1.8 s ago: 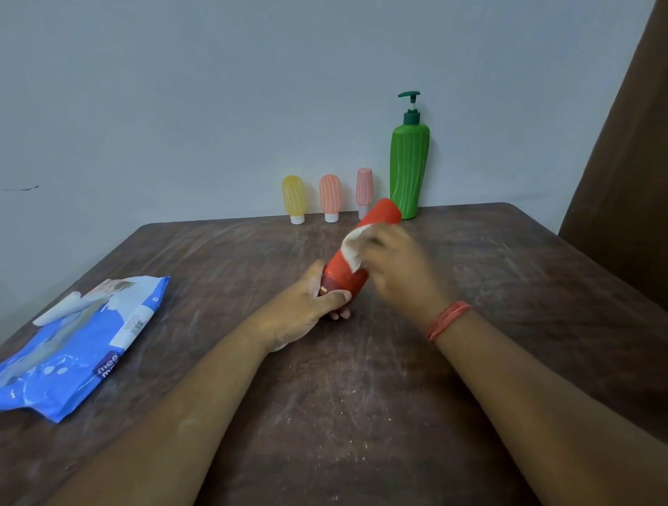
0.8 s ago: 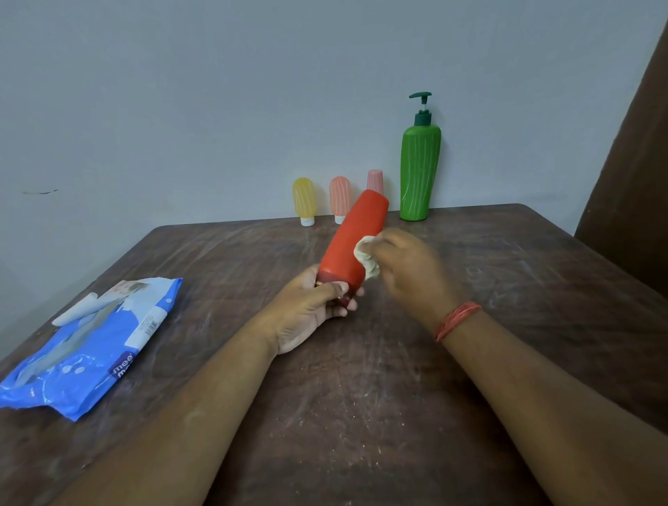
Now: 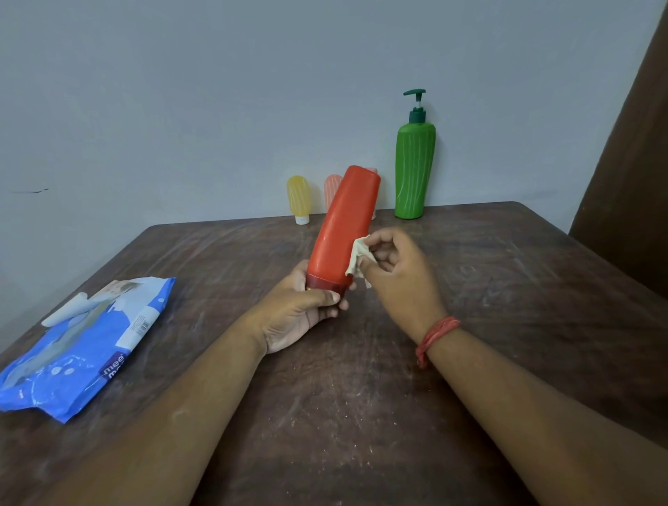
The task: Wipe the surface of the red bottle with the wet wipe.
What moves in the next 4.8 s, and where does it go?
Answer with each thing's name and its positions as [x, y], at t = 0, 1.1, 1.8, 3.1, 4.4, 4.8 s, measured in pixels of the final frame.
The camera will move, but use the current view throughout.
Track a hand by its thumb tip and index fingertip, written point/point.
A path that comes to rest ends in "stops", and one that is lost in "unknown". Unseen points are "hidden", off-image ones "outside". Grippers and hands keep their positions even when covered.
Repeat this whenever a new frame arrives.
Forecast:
red shampoo bottle: [342, 232] [354, 241] [370, 250] [363, 244] [358, 247] [356, 250]
white wet wipe: [360, 258] [382, 243] [417, 221] [324, 272] [375, 231] [371, 211]
left hand: [341, 301]/[340, 262] [355, 308]/[347, 294] [359, 315]/[356, 301] [348, 307]/[351, 309] [353, 305]/[350, 283] [354, 307]/[351, 283]
right hand: [362, 258]/[364, 244] [379, 237]/[384, 235] [412, 216]/[423, 216] [350, 292]/[329, 288] [402, 232]/[384, 224] [396, 233]/[382, 206]

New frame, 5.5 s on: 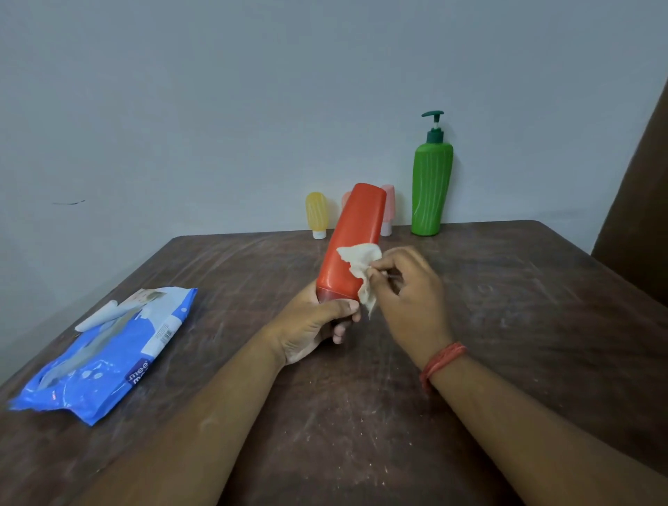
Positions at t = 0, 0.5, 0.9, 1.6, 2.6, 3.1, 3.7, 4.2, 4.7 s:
red shampoo bottle: [351, 244] [346, 256] [344, 261] [366, 256] [347, 244] [338, 256] [326, 240] [316, 236] [327, 241]
white wet wipe: [362, 267] [381, 241] [362, 222] [405, 239] [360, 267] [350, 285] [317, 284] [331, 277] [329, 288]
left hand: [360, 307]/[358, 291] [355, 303]/[346, 269] [350, 303]/[343, 269] [365, 312]/[358, 280] [365, 300]/[367, 292] [342, 268]/[359, 279] [310, 262]/[347, 277] [309, 257]/[336, 262] [300, 261]/[338, 269]
right hand: [373, 270]/[375, 272] [393, 231]/[391, 228] [367, 244]/[371, 209] [404, 228]/[391, 231] [372, 264]/[370, 258] [362, 285]/[356, 282] [341, 308]/[315, 286] [353, 290]/[339, 267] [352, 287]/[344, 277]

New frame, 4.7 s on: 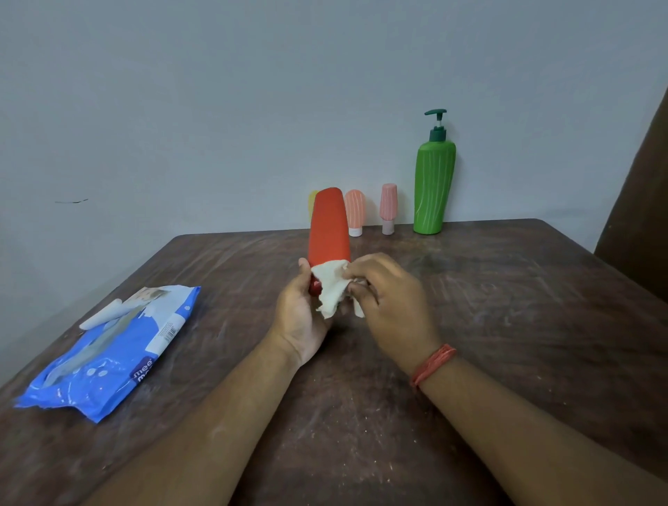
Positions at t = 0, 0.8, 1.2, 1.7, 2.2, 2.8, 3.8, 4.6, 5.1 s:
red shampoo bottle: [330, 239] [359, 250] [332, 236] [313, 235] [342, 237] [340, 230] [315, 249] [299, 248] [301, 251]
white wet wipe: [333, 286] [321, 299] [327, 304] [338, 287] [343, 282] [340, 293] [352, 273] [318, 287] [330, 266]
left hand: [303, 259]/[341, 267] [324, 263]/[347, 273] [320, 262]/[333, 266] [312, 261]/[316, 257] [335, 265]/[338, 260] [345, 296]/[338, 252] [339, 263]/[350, 262] [303, 247]/[333, 256] [313, 252]/[337, 252]
right hand: [356, 285]/[347, 274] [346, 304]/[327, 298] [341, 307]/[318, 300] [355, 306]/[342, 277] [358, 288]/[343, 261] [353, 295]/[344, 276] [375, 268]/[367, 261] [345, 294]/[317, 265] [358, 294]/[341, 255]

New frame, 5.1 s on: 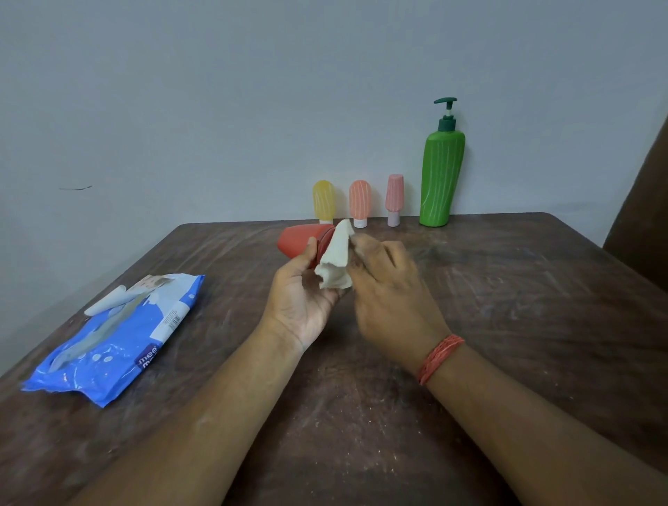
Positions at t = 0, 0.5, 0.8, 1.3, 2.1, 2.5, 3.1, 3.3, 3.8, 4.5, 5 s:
red shampoo bottle: [307, 241] [304, 241] [305, 243] [307, 240] [337, 246] [338, 248] [328, 235] [328, 214] [306, 235] [324, 232] [317, 219]
white wet wipe: [336, 257] [331, 257] [337, 254] [334, 257] [401, 261] [400, 263] [398, 264] [398, 264] [392, 266] [394, 264] [400, 257]
left hand: [318, 242]/[343, 243] [319, 243]/[342, 243] [318, 245]/[341, 243] [318, 242]/[340, 238] [346, 291]/[328, 249] [343, 295]/[328, 249] [326, 280]/[313, 244] [294, 248]/[278, 221] [297, 203]/[283, 173] [333, 217]/[300, 207] [336, 256]/[303, 240]
right hand: [364, 285]/[347, 245] [366, 284]/[341, 242] [360, 286]/[337, 246] [360, 286]/[337, 243] [404, 268]/[397, 247] [402, 270]/[397, 248] [399, 264]/[394, 247] [398, 265]/[393, 247] [392, 268]/[388, 248] [396, 266]/[390, 245] [401, 259]/[394, 239]

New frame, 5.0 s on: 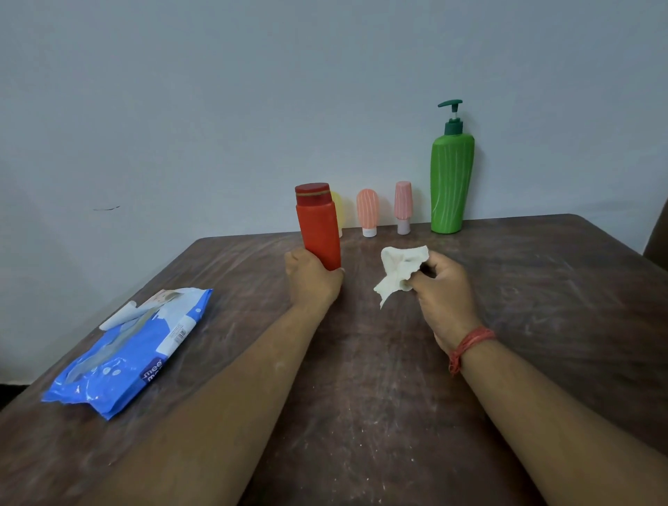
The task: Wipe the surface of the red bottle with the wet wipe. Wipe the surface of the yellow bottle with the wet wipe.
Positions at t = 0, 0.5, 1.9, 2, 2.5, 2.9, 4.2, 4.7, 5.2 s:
red shampoo bottle: [319, 232] [300, 208] [290, 201] stops
white wet wipe: [400, 269] [379, 243] [384, 245] [385, 244] [382, 244] [395, 266] [363, 286] stops
small yellow bottle: [338, 212] [338, 212] [338, 212] [338, 212] [346, 227] [323, 270] [332, 285] [335, 283] [345, 297]
left hand: [341, 268]/[308, 252] [320, 241]/[289, 231] [328, 209]/[322, 181] [330, 208]/[325, 185] [336, 220]/[325, 215] [318, 253]/[320, 246] [356, 321]/[353, 290] [352, 329]/[352, 294] [360, 333]/[354, 303]
right hand: [402, 271]/[393, 251] [382, 244]/[374, 229] [381, 239]/[379, 226] [385, 240]/[381, 227] [385, 248]/[377, 235] [397, 269]/[386, 245] [377, 301]/[367, 302] [377, 307]/[357, 290] [381, 296]/[367, 282]

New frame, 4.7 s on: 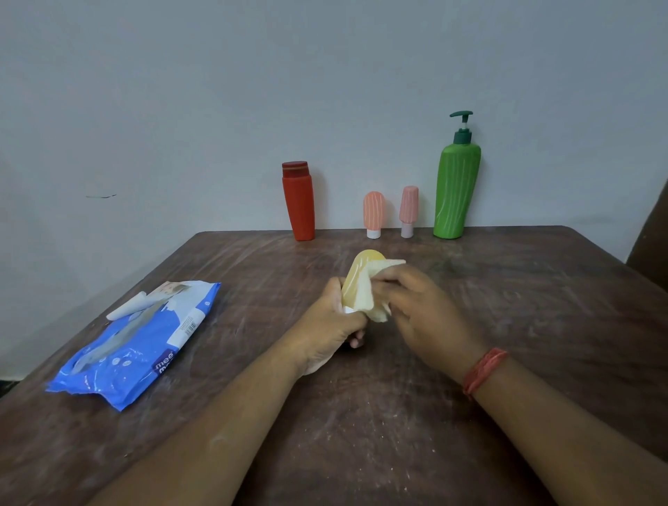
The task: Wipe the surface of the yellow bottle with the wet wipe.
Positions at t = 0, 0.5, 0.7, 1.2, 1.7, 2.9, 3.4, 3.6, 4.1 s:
white wet wipe: [373, 287] [374, 285] [385, 281] [391, 284] [386, 276] [382, 297] [370, 297] [384, 280] [394, 284]
small yellow bottle: [361, 280] [371, 293] [375, 294] [376, 298] [369, 283] [368, 280] [382, 282] [380, 291] [382, 293]
left hand: [368, 326]/[365, 293] [376, 330]/[369, 301] [380, 329]/[374, 295] [384, 329]/[375, 296] [378, 326]/[370, 291] [375, 324]/[368, 292] [382, 311]/[386, 280] [382, 304]/[379, 290] [382, 307]/[379, 294]
right hand: [394, 305]/[373, 288] [396, 294]/[383, 281] [399, 278]/[393, 274] [396, 292]/[390, 278] [406, 282]/[397, 274] [397, 290]/[391, 288] [390, 312]/[376, 293] [401, 299]/[387, 283] [408, 288]/[399, 270]

